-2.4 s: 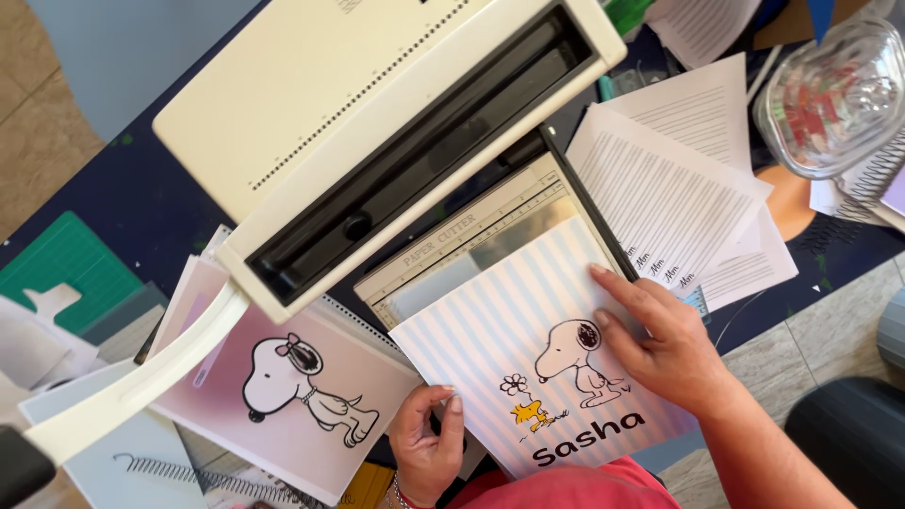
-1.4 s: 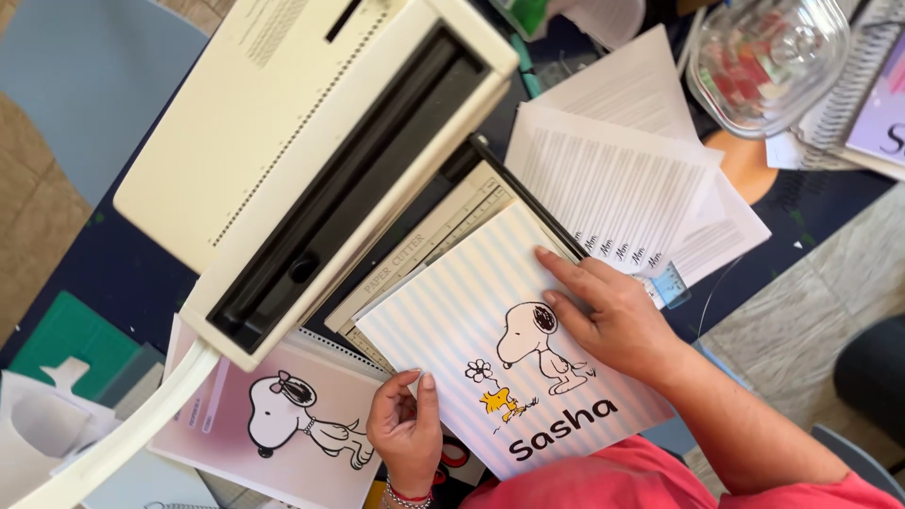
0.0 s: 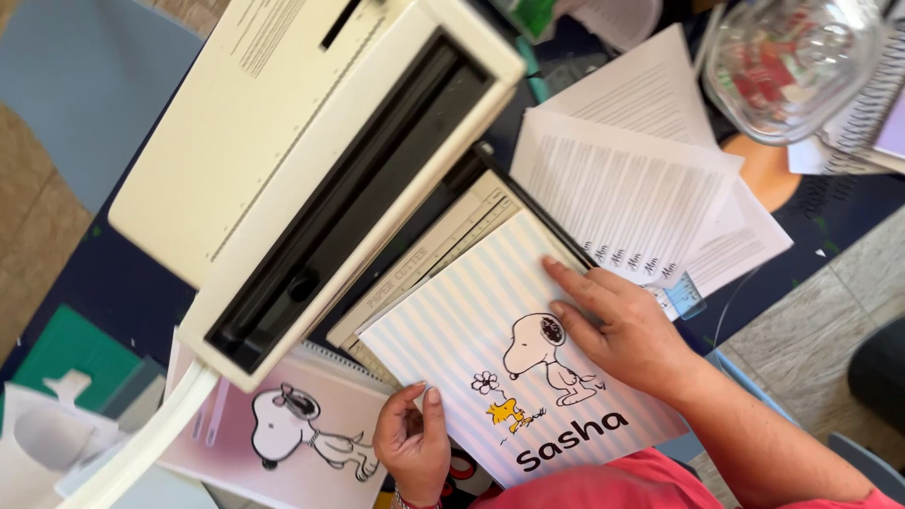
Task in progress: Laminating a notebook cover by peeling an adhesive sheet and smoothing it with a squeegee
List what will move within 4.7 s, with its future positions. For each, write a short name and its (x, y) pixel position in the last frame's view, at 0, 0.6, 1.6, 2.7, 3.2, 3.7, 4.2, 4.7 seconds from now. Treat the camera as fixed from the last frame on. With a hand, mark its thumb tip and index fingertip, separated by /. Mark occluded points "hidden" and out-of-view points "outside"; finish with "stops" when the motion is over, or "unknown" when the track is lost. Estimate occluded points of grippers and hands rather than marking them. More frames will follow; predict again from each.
striped Snoopy "Sasha" adhesive sheet: (520, 349) (510, 353) (520, 355) (521, 353) (520, 353) (513, 355) (503, 362) (501, 360)

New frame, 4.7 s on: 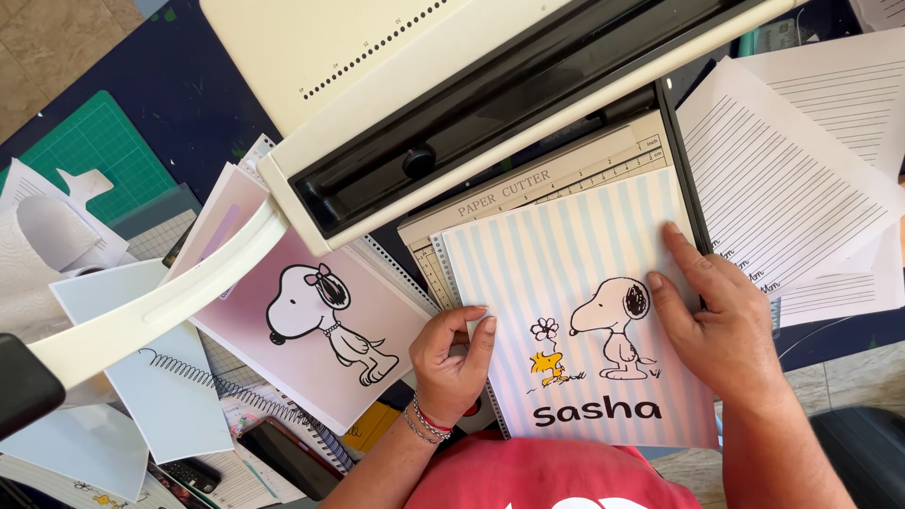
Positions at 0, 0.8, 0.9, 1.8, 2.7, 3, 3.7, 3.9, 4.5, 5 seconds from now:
striped Snoopy "Sasha" adhesive sheet: (580, 315) (582, 329) (583, 331) (595, 363) (609, 373) (621, 373) (642, 364) (690, 347) outside outside
left hand: (488, 323)/(481, 314) (485, 321)/(462, 294) (482, 313)/(467, 292) (477, 287)/(474, 306) (496, 285)/(497, 296) (484, 276)/(496, 285) (462, 265)/(493, 262) (437, 283)/(494, 299) (553, 393)/(552, 311) (552, 389)/(553, 308)
right hand: (657, 277)/(672, 227) (659, 280)/(671, 226) (658, 279)/(671, 229) (663, 287)/(669, 231) (668, 298)/(679, 241) (708, 306)/(693, 260) (701, 306)/(707, 276) (714, 350)/(720, 285) (772, 208)/(791, 193) (784, 177)/(797, 169)

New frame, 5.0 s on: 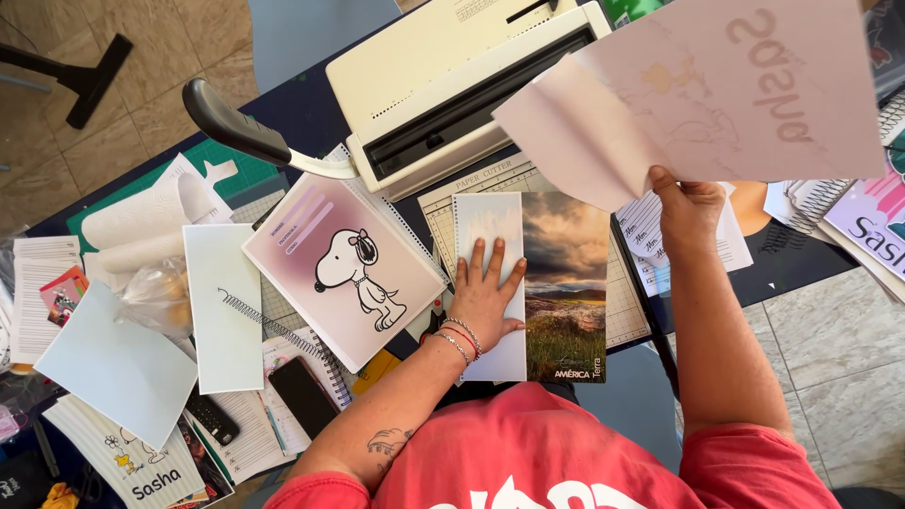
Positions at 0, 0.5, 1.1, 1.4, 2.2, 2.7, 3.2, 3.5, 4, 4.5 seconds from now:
striped Snoopy "Sasha" adhesive sheet: (700, 99) (781, 100) (553, 305) (547, 309) (553, 311) (536, 289) (534, 276) (535, 266) (535, 261) (533, 260)
punched notebook with landscape cover: (529, 287) (529, 287) (541, 301) (541, 305) (532, 289) (534, 282) stops
left hand: (524, 326)/(524, 260) (529, 321)/(526, 262) (471, 249)/(473, 246) (481, 268)/(476, 263) (497, 277)/(491, 264) (486, 250)/(462, 243) (486, 246)/(474, 246) stops
right hand: (652, 168)/(659, 163) (756, 168)/(756, 170) (619, 264)/(609, 261) (630, 287)/(632, 278) (610, 291)/(620, 267) (596, 265)/(621, 255) (600, 264)/(617, 260) (607, 247)/(614, 244) (606, 245)/(612, 236) (605, 242)/(614, 237)

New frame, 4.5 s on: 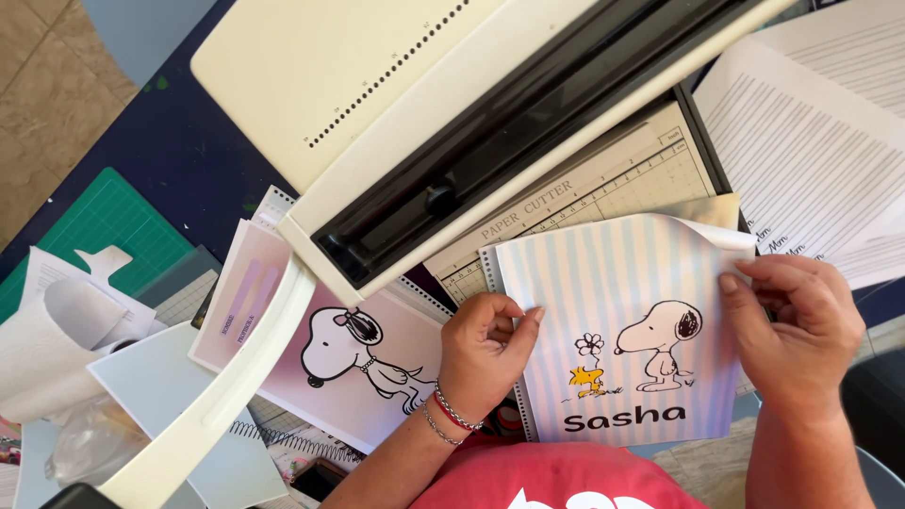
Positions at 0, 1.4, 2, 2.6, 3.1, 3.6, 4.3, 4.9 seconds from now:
striped Snoopy "Sasha" adhesive sheet: (622, 329) (644, 324) (643, 324) (628, 318) (619, 327) (654, 330) stops
punched notebook with landscape cover: (614, 324) (612, 322) (604, 323) (573, 317) (554, 324) (590, 329) (595, 335) (602, 337)
left hand: (538, 312)/(519, 320) (537, 320)/(517, 321) (532, 323)/(511, 324) (511, 320)/(490, 320) (500, 320)/(479, 315) (519, 328)/(504, 321) stops
right hand: (730, 272)/(748, 268) (738, 280)/(758, 230) (730, 281)/(747, 213) (708, 285)/(744, 212) (717, 286)/(759, 215) (738, 296)/(750, 212) (767, 292)/(749, 208) (762, 293)/(747, 207)

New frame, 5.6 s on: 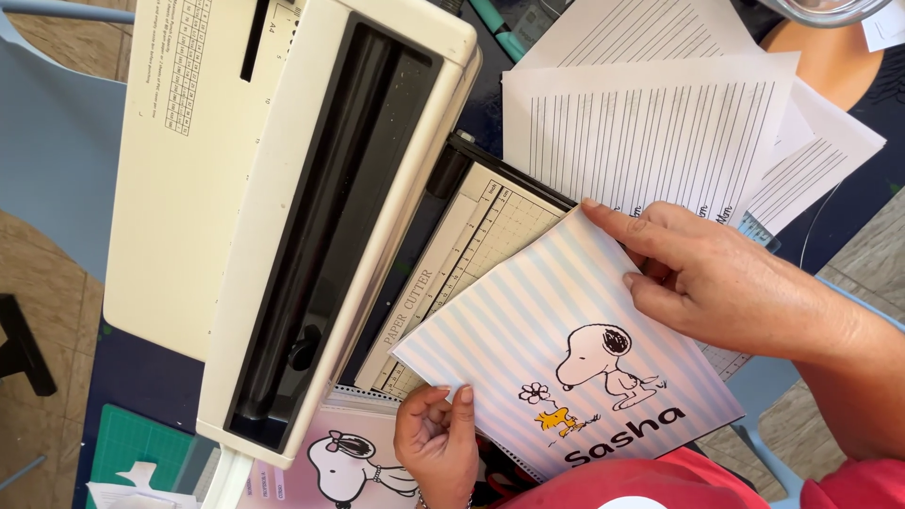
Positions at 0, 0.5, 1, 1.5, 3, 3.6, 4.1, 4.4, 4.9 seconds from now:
striped Snoopy "Sasha" adhesive sheet: (566, 353) (565, 352) (563, 352) (565, 351) (553, 355) (548, 354) (543, 358) stops
right hand: (637, 280)/(584, 204) (635, 279)/(583, 201) (630, 280)/(583, 202) (616, 263)/(588, 200) (614, 270)/(590, 198) (615, 266)/(599, 196) (564, 286)/(551, 237) (512, 315)/(541, 236) (482, 353)/(493, 258)

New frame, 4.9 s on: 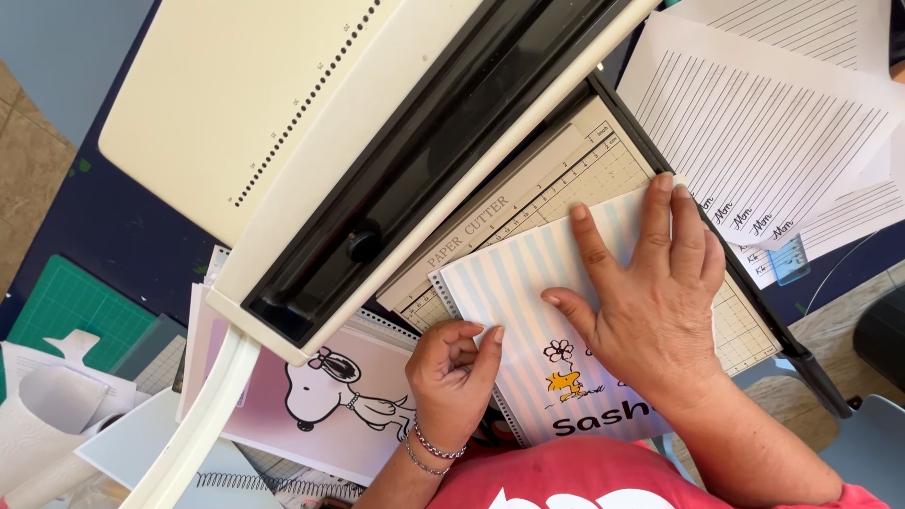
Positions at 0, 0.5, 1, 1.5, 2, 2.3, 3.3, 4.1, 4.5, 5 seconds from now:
striped Snoopy "Sasha" adhesive sheet: (590, 318) (575, 327) (569, 328) (568, 327) (575, 335) (579, 351) (584, 374) (585, 365) (584, 364) (584, 343)
left hand: (498, 334)/(478, 333) (493, 329)/(473, 327) (485, 328)/(471, 324) (483, 323)/(468, 321) (485, 324)/(471, 324) (484, 317)/(469, 315) (485, 317)/(469, 310) (487, 313)/(472, 298) (485, 317)/(470, 301) (464, 328)/(457, 300)
right hand: (544, 296)/(580, 204) (495, 301)/(551, 213) (487, 310)/(531, 212) (475, 305)/(512, 219) (483, 328)/(485, 253) (557, 294)/(548, 265) (504, 262)/(474, 260) (497, 301)/(469, 286) (577, 235)/(548, 233) (655, 227)/(617, 194)

